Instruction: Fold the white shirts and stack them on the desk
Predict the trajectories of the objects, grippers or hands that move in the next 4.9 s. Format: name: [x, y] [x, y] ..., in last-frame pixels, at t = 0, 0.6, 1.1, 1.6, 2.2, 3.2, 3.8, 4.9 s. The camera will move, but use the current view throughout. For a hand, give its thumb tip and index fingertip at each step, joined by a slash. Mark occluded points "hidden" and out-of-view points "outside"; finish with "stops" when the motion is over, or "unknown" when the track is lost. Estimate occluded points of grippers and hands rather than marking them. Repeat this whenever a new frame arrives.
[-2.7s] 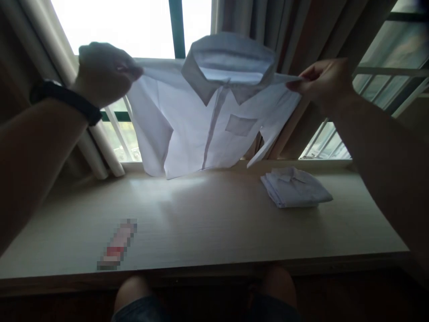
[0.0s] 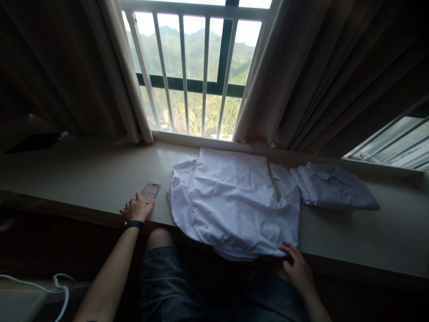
smartphone with red patch: [145, 199] [136, 197] stops
left hand: [155, 200]/[142, 195] [166, 186]/[167, 187] [175, 187]/[179, 185] [171, 186]/[170, 179] [159, 187]/[159, 184] [154, 173]/[150, 168] [202, 196]/[208, 191] [204, 231]/[195, 208]
right hand: [286, 261]/[279, 249] [235, 220]/[234, 209] [232, 225]/[231, 213] [238, 241]/[228, 235] [234, 228]/[232, 216] [226, 230]/[223, 218] [222, 185]/[221, 183] [312, 165]/[310, 160]

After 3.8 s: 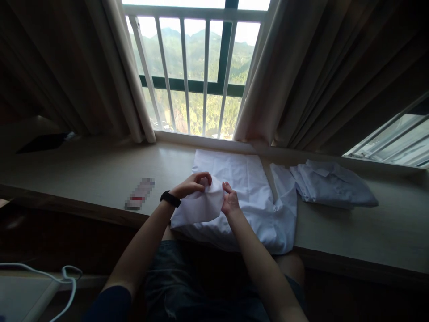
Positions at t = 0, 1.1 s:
left hand: [203, 191]/[209, 186] [205, 226]/[196, 204]
right hand: [222, 182]/[221, 180] [306, 160]/[305, 156]

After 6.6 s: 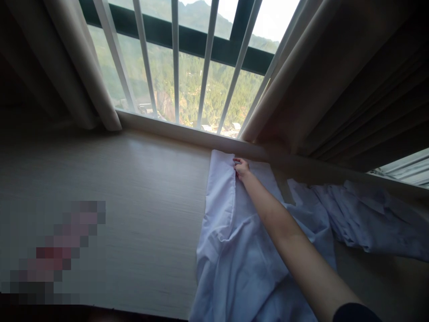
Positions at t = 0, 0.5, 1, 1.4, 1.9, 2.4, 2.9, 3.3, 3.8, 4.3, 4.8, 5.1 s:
white long-sleeved shirt: [248, 246] [241, 246] [247, 245] [250, 245] [242, 244] [232, 237] [228, 236] [231, 238] [238, 244] [254, 257] [277, 297] [286, 306]
right hand: [230, 164]/[232, 159] [183, 145]/[182, 133] [297, 213]/[283, 205] [296, 201]/[304, 199] [271, 180]/[273, 172] [248, 172]/[245, 164] [244, 158]/[247, 155] [245, 167]/[248, 163] [261, 197]/[265, 191] [243, 307]/[236, 298] outside outside

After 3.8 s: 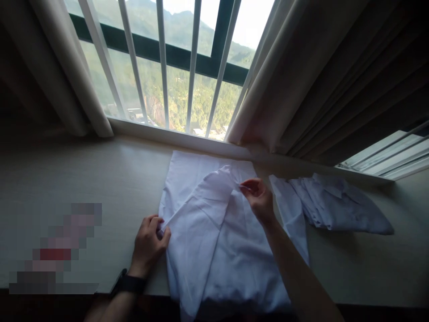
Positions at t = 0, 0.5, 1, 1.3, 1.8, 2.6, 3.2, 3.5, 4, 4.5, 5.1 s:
white long-sleeved shirt: [221, 228] [234, 237] [247, 259] [252, 263] [249, 258] [249, 260] [251, 263] [253, 266] [257, 272] [260, 278] [257, 275]
left hand: [166, 225]/[164, 222] [198, 262]/[195, 250] outside/[225, 311] outside outside outside outside outside outside outside outside
right hand: [239, 188]/[242, 183] [226, 278]/[220, 271] outside/[242, 318] outside outside outside outside outside outside outside outside

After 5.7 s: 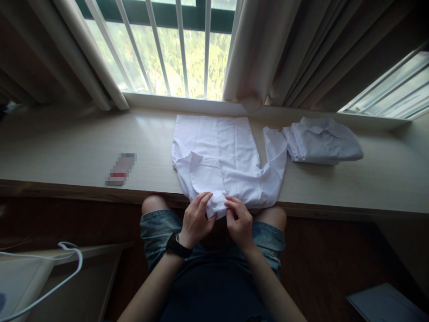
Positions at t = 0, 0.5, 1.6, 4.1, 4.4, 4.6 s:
white long-sleeved shirt: [221, 161] [220, 161] [218, 159] [215, 177] [213, 164] [214, 162]
left hand: [213, 211]/[214, 195] [220, 204]/[216, 205] [194, 183]/[197, 178] unknown
right hand: [231, 209]/[224, 204] [234, 201]/[237, 197] [259, 166]/[259, 161] [225, 119]/[227, 119] [223, 117]/[226, 114] [213, 130]/[215, 123]

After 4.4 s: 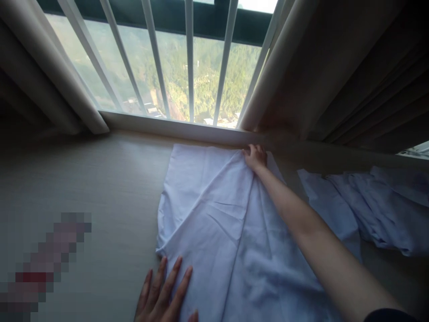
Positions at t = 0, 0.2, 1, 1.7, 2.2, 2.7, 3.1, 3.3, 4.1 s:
white long-sleeved shirt: [231, 246] [236, 250] [242, 261] [237, 258] [242, 276] [251, 289] [249, 279] [255, 302] [257, 296]
left hand: [186, 302]/[192, 270] [183, 303]/[183, 270] [172, 302]/[171, 270] [174, 301]/[168, 270] [181, 302]/[169, 271] outside outside outside outside
right hand: [242, 153]/[246, 148] [229, 175]/[232, 164] [239, 226]/[237, 217] [241, 221]/[243, 208] [298, 308]/[290, 279] unknown

